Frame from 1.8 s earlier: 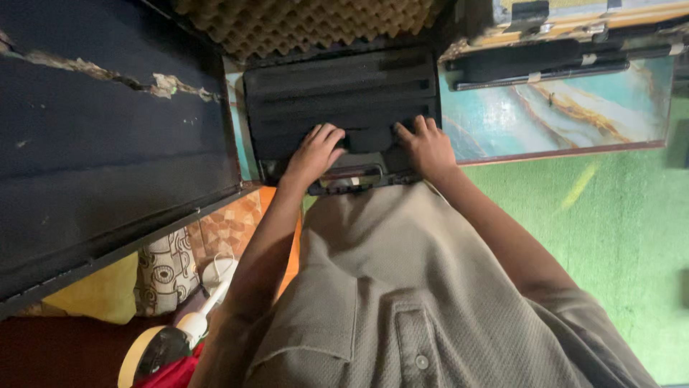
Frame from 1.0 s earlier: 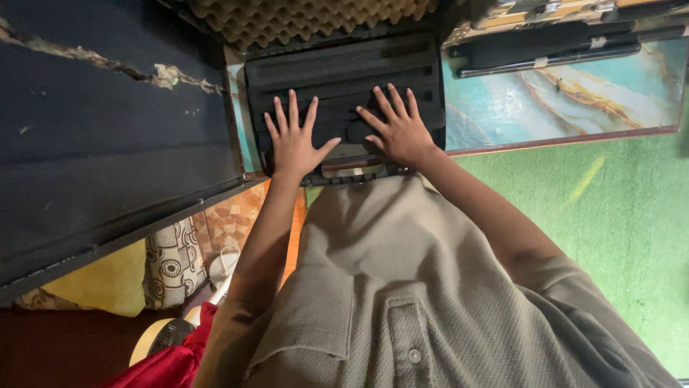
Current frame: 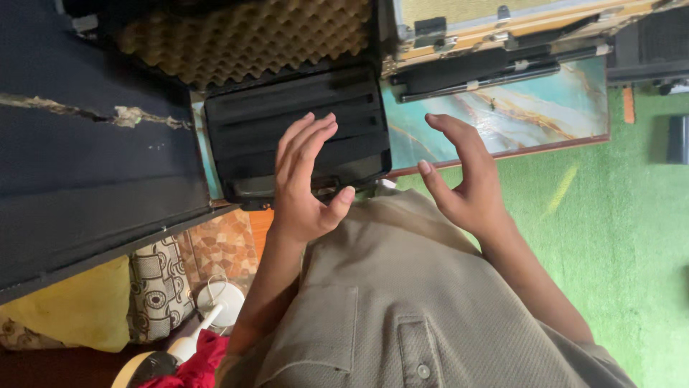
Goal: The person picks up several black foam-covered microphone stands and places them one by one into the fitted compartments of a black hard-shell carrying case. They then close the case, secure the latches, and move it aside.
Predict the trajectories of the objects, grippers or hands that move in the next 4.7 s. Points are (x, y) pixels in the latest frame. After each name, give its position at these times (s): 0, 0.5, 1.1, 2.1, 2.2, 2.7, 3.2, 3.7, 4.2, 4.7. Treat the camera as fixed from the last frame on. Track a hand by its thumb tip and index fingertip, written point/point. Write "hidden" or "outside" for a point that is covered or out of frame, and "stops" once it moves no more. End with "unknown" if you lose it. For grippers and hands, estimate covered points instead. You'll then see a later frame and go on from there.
black foam microphone windscreen: (452, 73) (452, 73) (452, 73) (447, 48) (452, 47) (438, 62) (327, 93) (274, 106) (281, 108) (281, 109)
left hand: (353, 181)/(328, 122) (301, 173)/(288, 121) (316, 147)/(314, 106) (401, 69)/(388, 56) (403, 67)/(391, 55) (393, 85)/(379, 59) (298, 120)/(296, 98) (272, 123)/(266, 107) (281, 132)/(277, 123) (280, 130)/(281, 119)
right hand: (422, 163)/(432, 119) (401, 163)/(414, 127) (422, 167)/(438, 137) (481, 50)/(489, 48) (483, 49)/(492, 42) (478, 83)/(481, 66) (386, 100)/(375, 80) (319, 120)/(321, 101) (324, 123)/(323, 109) (324, 126)/(325, 117)

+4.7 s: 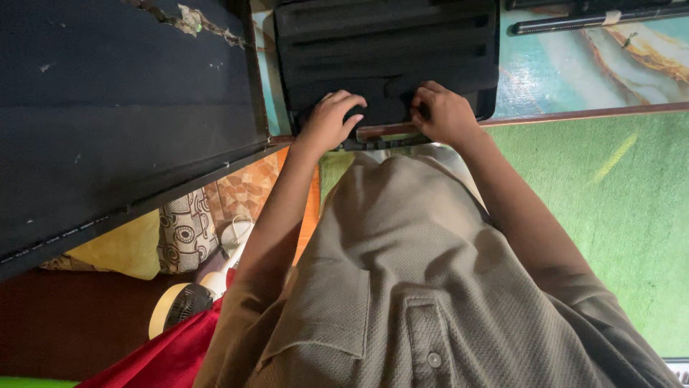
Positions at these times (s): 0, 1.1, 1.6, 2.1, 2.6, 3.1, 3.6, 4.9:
black foam microphone windscreen: (388, 110) (392, 109) (391, 112) (385, 116) (483, 102) stops
black shotgun microphone with one white label: (616, 17) (616, 17) (616, 17) (616, 17) (616, 17) (616, 17) (616, 17) (664, 1)
left hand: (360, 118)/(362, 104) (361, 119)/(378, 105) (364, 122)/(377, 111) (362, 118)/(367, 103) (371, 117)/(359, 80) (420, 131)/(415, 84) (488, 79)/(492, 42) (522, 32)/(530, 11)
right hand: (417, 116)/(417, 104) (414, 111)/(411, 108) (406, 123)/(412, 114) (406, 120)/(411, 98) (392, 120)/(390, 84) (465, 121)/(477, 84) (609, 78)/(641, 48) outside

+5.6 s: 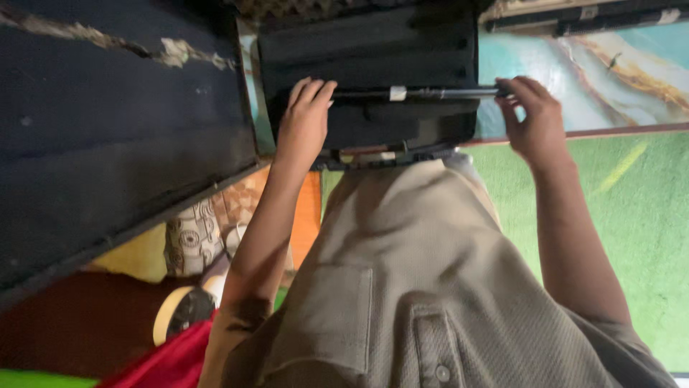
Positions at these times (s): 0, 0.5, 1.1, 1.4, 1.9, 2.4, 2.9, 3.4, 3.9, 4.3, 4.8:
black shotgun microphone with one white label: (409, 94) (372, 82) (382, 81) (393, 73) (329, 118) stops
black shotgun microphone labeled 4, with taped end: (664, 16) (664, 16) (664, 16) (664, 16) (664, 16) (664, 16) (664, 16) (664, 16) (664, 16) (613, 7) (611, 31)
left hand: (328, 105)/(332, 87) (306, 103)/(303, 86) (322, 99)/(322, 86) (362, 105)/(346, 86) (378, 106)/(359, 69) (379, 106)/(356, 68) (397, 128)/(380, 82) (494, 141)/(487, 91) (450, 73)/(438, 51) (450, 68)/(437, 39) (440, 52)/(435, 36)
right hand: (500, 103)/(501, 85) (454, 85)/(462, 73) (451, 88)/(452, 81) (440, 91)/(445, 72) (413, 101)/(422, 61) (405, 106)/(422, 56) (477, 121)/(491, 84) (606, 136)/(643, 99) (652, 31)/outside (620, 14)/outside (645, 27)/(660, 13)

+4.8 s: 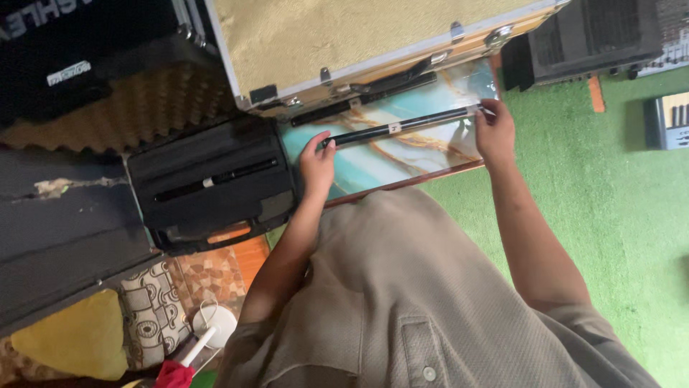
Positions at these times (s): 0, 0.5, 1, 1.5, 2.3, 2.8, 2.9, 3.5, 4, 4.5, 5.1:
black shotgun microphone labeled 4, with taped end: (405, 125) (367, 172) (279, 204) (196, 177) (220, 130) (239, 133) (240, 133) (251, 129) (193, 162) stops
left hand: (333, 142)/(329, 132) (299, 173)/(297, 160) (244, 192)/(234, 178) (184, 179)/(175, 167) (199, 152)/(192, 144) (207, 152)/(203, 146) (210, 152)/(205, 148) (243, 145)/(235, 137) (226, 159)/(213, 142) (192, 186)/(171, 158) (284, 227)/(263, 180)
right hand: (477, 110)/(484, 100) (481, 139)/(489, 129) (414, 162)/(420, 154) (348, 140)/(353, 128) (313, 115)/(308, 109) (320, 123)/(317, 117) (320, 122)/(318, 117) (292, 133)/(290, 122) (275, 146)/(269, 127) (244, 166)/(236, 139) (413, 197)/(424, 168)

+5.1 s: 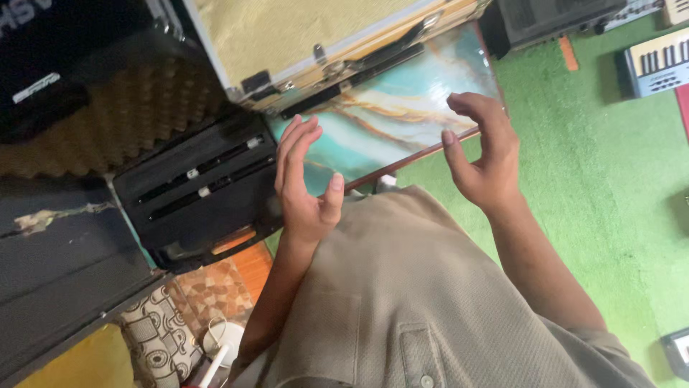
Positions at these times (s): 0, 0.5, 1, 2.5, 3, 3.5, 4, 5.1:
black shotgun microphone labeled 3: (353, 83) (353, 83) (353, 83) (474, 4) (461, 29) (388, 52) (246, 67) (188, 25)
left hand: (339, 170)/(314, 128) (386, 95)/(369, 54) (367, 41)/(356, 28) (385, 37)/(372, 30) (353, 78)/(340, 70) (286, 109)/(272, 98) (182, 122)/(172, 110) (195, 85)/(186, 76)
right hand: (447, 131)/(457, 99) (521, 60)/(533, 22) outside outside outside (498, 22)/(495, 3) (383, 42)/(384, 25) (311, 30)/(314, 18)

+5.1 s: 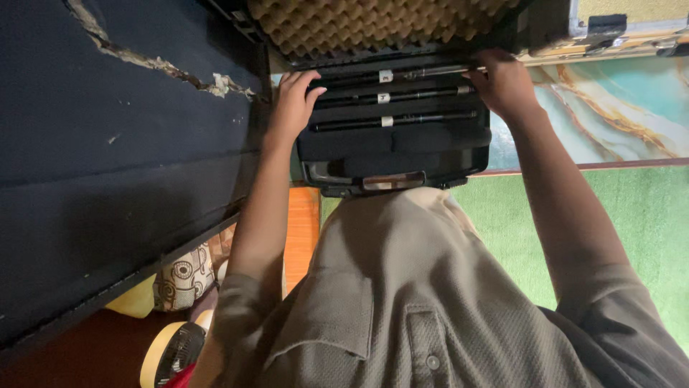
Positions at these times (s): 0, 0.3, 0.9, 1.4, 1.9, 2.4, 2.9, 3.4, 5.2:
black shotgun microphone labeled 3: (396, 74) (396, 66) (401, 52) stops
black hard-shell carrying case with foam-lined lid: (390, 119) (390, 119) (390, 119) (390, 119) (390, 119) (390, 119) (390, 119) (390, 119) (408, 87)
left hand: (323, 89)/(316, 76) (324, 85)/(318, 72) (371, 102)/(361, 70) (375, 107)/(364, 75) (341, 115)/(326, 87) (321, 136)/(296, 112) (346, 143)/(329, 116) (359, 139)/(347, 116) outside
right hand: (467, 74)/(477, 63) (461, 72)/(467, 60) (405, 98)/(413, 65) (407, 99)/(415, 64) (443, 101)/(463, 69) (457, 121)/(481, 93) (441, 133)/(458, 101) (421, 139)/(423, 112) outside

